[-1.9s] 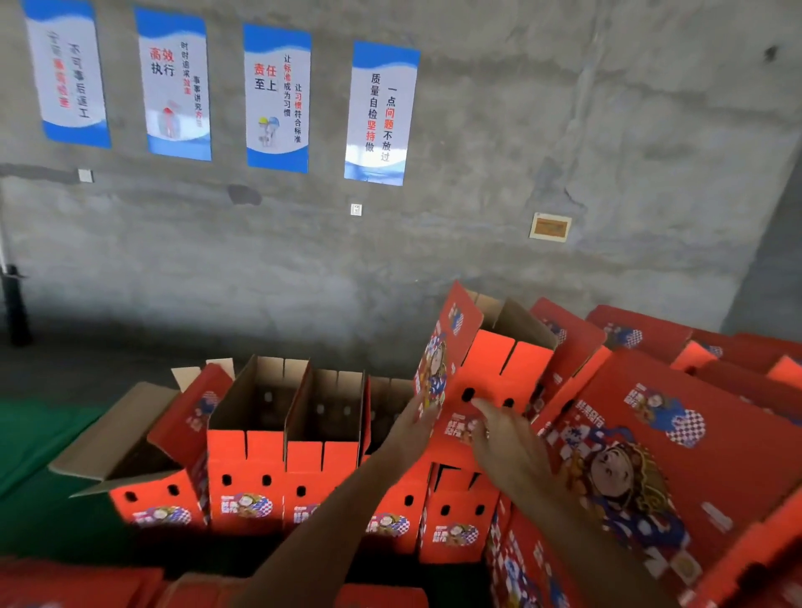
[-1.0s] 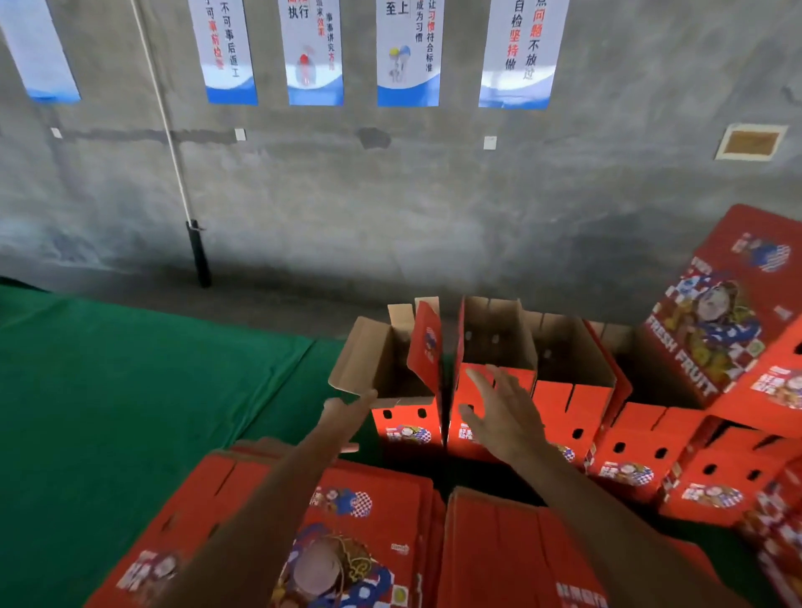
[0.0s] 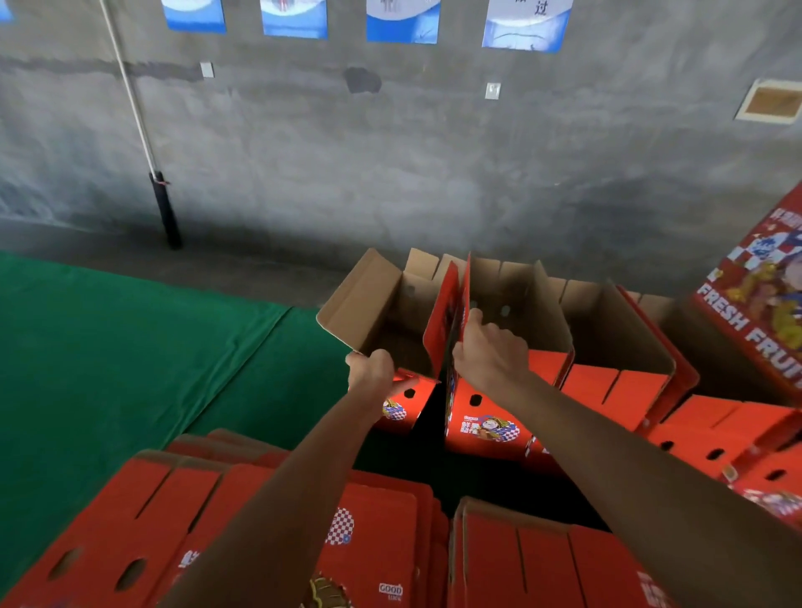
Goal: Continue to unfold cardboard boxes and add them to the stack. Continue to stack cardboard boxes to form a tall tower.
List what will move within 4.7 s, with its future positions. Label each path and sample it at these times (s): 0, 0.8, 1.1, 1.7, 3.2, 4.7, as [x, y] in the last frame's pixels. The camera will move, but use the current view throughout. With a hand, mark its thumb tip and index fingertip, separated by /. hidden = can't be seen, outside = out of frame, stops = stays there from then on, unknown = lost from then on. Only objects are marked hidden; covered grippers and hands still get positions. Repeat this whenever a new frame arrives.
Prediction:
red box with splayed flaps: [399, 345] [396, 360] [399, 362] [413, 371] stops
red cardboard fruit box: [504, 357] [507, 362] [522, 360] stops
red cardboard fruit box: [551, 564] [551, 564] [551, 564] [551, 564] outside outside
left hand: [384, 372]/[376, 358] [382, 340]/[353, 362] [387, 361]/[345, 353] [579, 559]/[537, 479] unknown
right hand: [461, 339]/[472, 319] [473, 325]/[485, 308] [496, 351]/[511, 310] [649, 607]/[661, 507] unknown

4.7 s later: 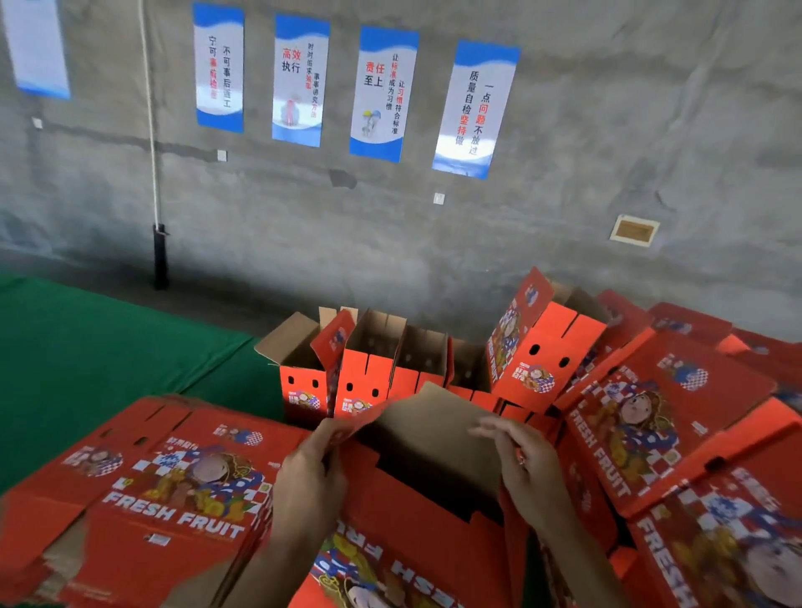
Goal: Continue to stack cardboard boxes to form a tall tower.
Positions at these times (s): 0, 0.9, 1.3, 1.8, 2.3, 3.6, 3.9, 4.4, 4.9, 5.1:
red cardboard fruit box: [407, 514] [402, 534] [403, 546] [383, 546] [360, 531] [497, 317] [489, 327] [490, 334] stops
left hand: [336, 450]/[355, 423] [355, 462]/[369, 451] [354, 455]/[364, 435] [326, 440]/[327, 422] [303, 432]/[308, 416] [470, 332]/[471, 318] [459, 361]/[460, 339] [419, 464]/[426, 435] outside/[320, 563] outside/[313, 566]
right hand: [497, 425]/[475, 420] [469, 490]/[497, 450] [452, 502]/[459, 457] [527, 492]/[514, 513] [472, 549]/[462, 563] [484, 357]/[484, 336] [481, 373]/[482, 347] [463, 507]/[482, 471] outside outside

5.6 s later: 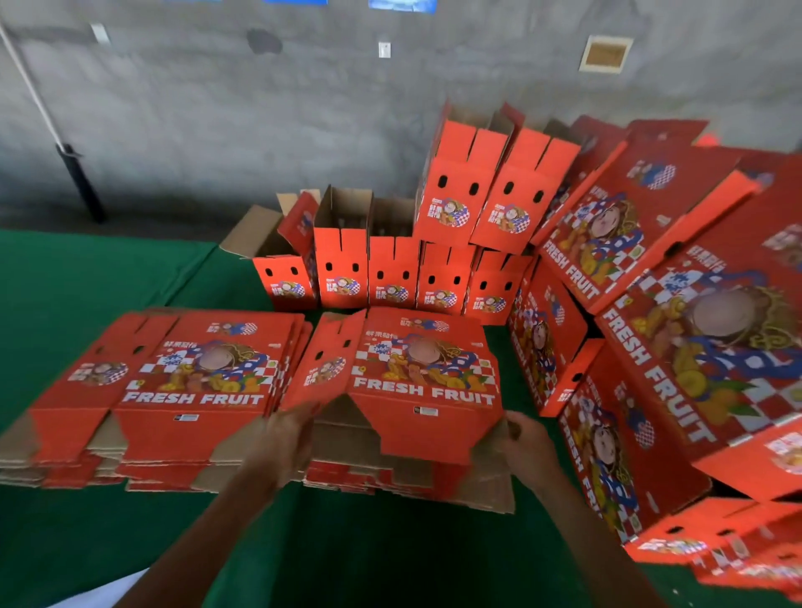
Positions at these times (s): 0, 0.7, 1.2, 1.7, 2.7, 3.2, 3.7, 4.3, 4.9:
red cardboard fruit box: [401, 389] [403, 378] [404, 360] [405, 363] [389, 367] [372, 365] [436, 222] [386, 130] [402, 159]
left hand: [309, 424]/[325, 402] [241, 257]/[299, 255] [327, 296]/[331, 246] [353, 295]/[362, 285] [358, 297]/[344, 266] [331, 299]/[326, 268] [362, 247]/[369, 233] [350, 149]/[346, 135] [375, 192]/[374, 167]
right hand: [492, 431]/[488, 422] [523, 330]/[541, 300] [536, 282]/[498, 300] [462, 315]/[478, 267] [480, 349]/[461, 401] [465, 396]/[456, 363] [442, 292]/[420, 253] [380, 194]/[356, 177] [402, 205]/[395, 194]

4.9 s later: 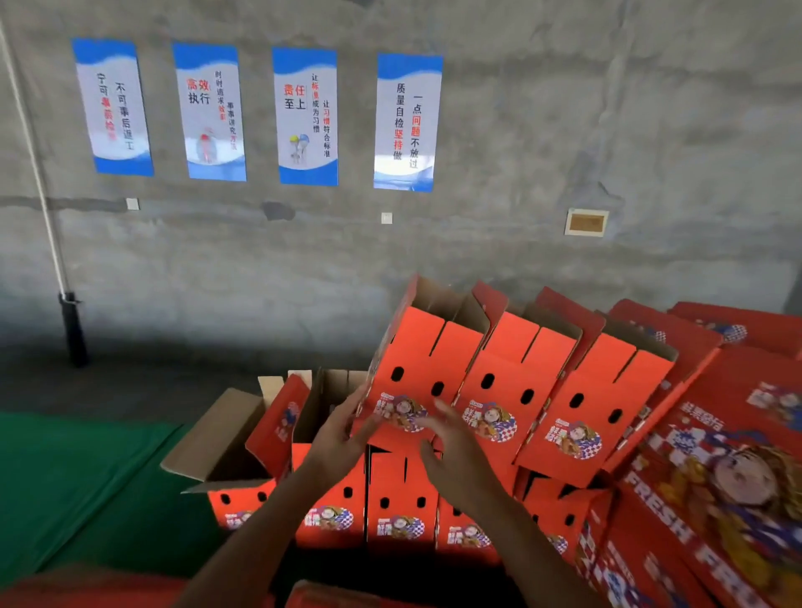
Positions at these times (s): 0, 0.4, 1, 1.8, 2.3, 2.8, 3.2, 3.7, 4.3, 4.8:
left hand: [382, 416]/[381, 380] [372, 587]/[366, 518] outside outside unknown
right hand: [421, 437]/[410, 416] [481, 603]/[478, 556] outside outside unknown

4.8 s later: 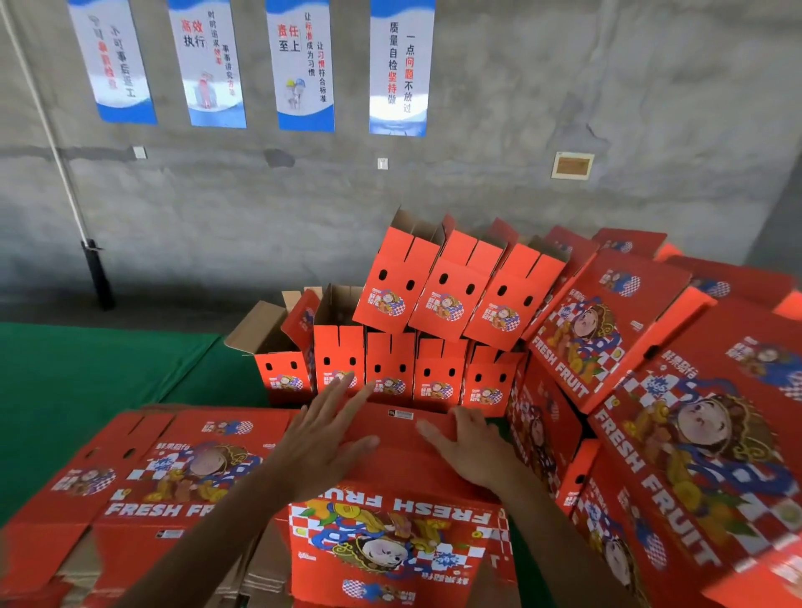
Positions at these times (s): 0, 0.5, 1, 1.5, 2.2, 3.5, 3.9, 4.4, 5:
red cardboard fruit box: [395, 501] [365, 488] [326, 468] [315, 336] [324, 239] [339, 268] stops
red cardboard fruit box: hidden hidden hidden [389, 516] [389, 516] [389, 516] [389, 516] [397, 502] [390, 485]
left hand: [377, 438]/[373, 386] [343, 415]/[351, 395] [272, 399]/[286, 392] [201, 307]/[222, 295] [297, 279]/[293, 263] [353, 511]/[344, 467] outside/[333, 536] [319, 521]/[330, 513] [260, 400]/[263, 389]
right hand: [422, 416]/[444, 417] [448, 475]/[446, 503] [421, 467]/[413, 444] [328, 336]/[320, 305] [313, 280]/[306, 256] [431, 474]/[454, 436] outside/[469, 566] [506, 541]/[503, 553] [504, 427]/[493, 454]

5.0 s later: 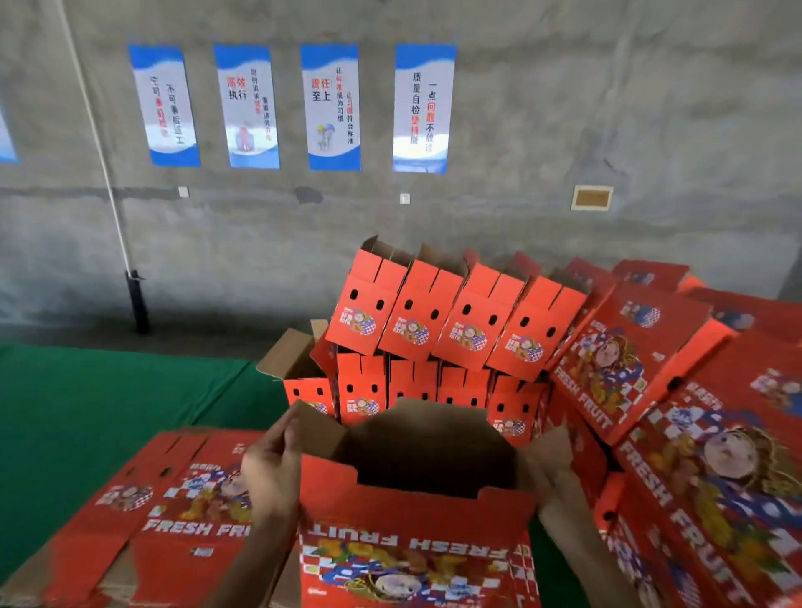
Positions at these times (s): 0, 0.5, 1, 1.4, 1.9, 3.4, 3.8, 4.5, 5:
red cardboard fruit box: [416, 508] [411, 497] [421, 481] [420, 493] [424, 518] [374, 415] [303, 296] [292, 292] [304, 319]
left hand: [298, 420]/[299, 410] [318, 431]/[310, 392] [358, 441]/[353, 384] [383, 441]/[389, 439] [375, 436]/[382, 423] [310, 378]/[314, 374] [225, 348]/[214, 335] [254, 328]/[257, 327] [287, 332]/[282, 318]
right hand: [528, 453]/[517, 481] [532, 449]/[534, 448] [518, 427]/[504, 423] [480, 459]/[503, 402] [444, 472]/[458, 437] [448, 491]/[447, 436] [306, 378]/[295, 339] [283, 334]/[279, 306] [290, 347]/[290, 330]

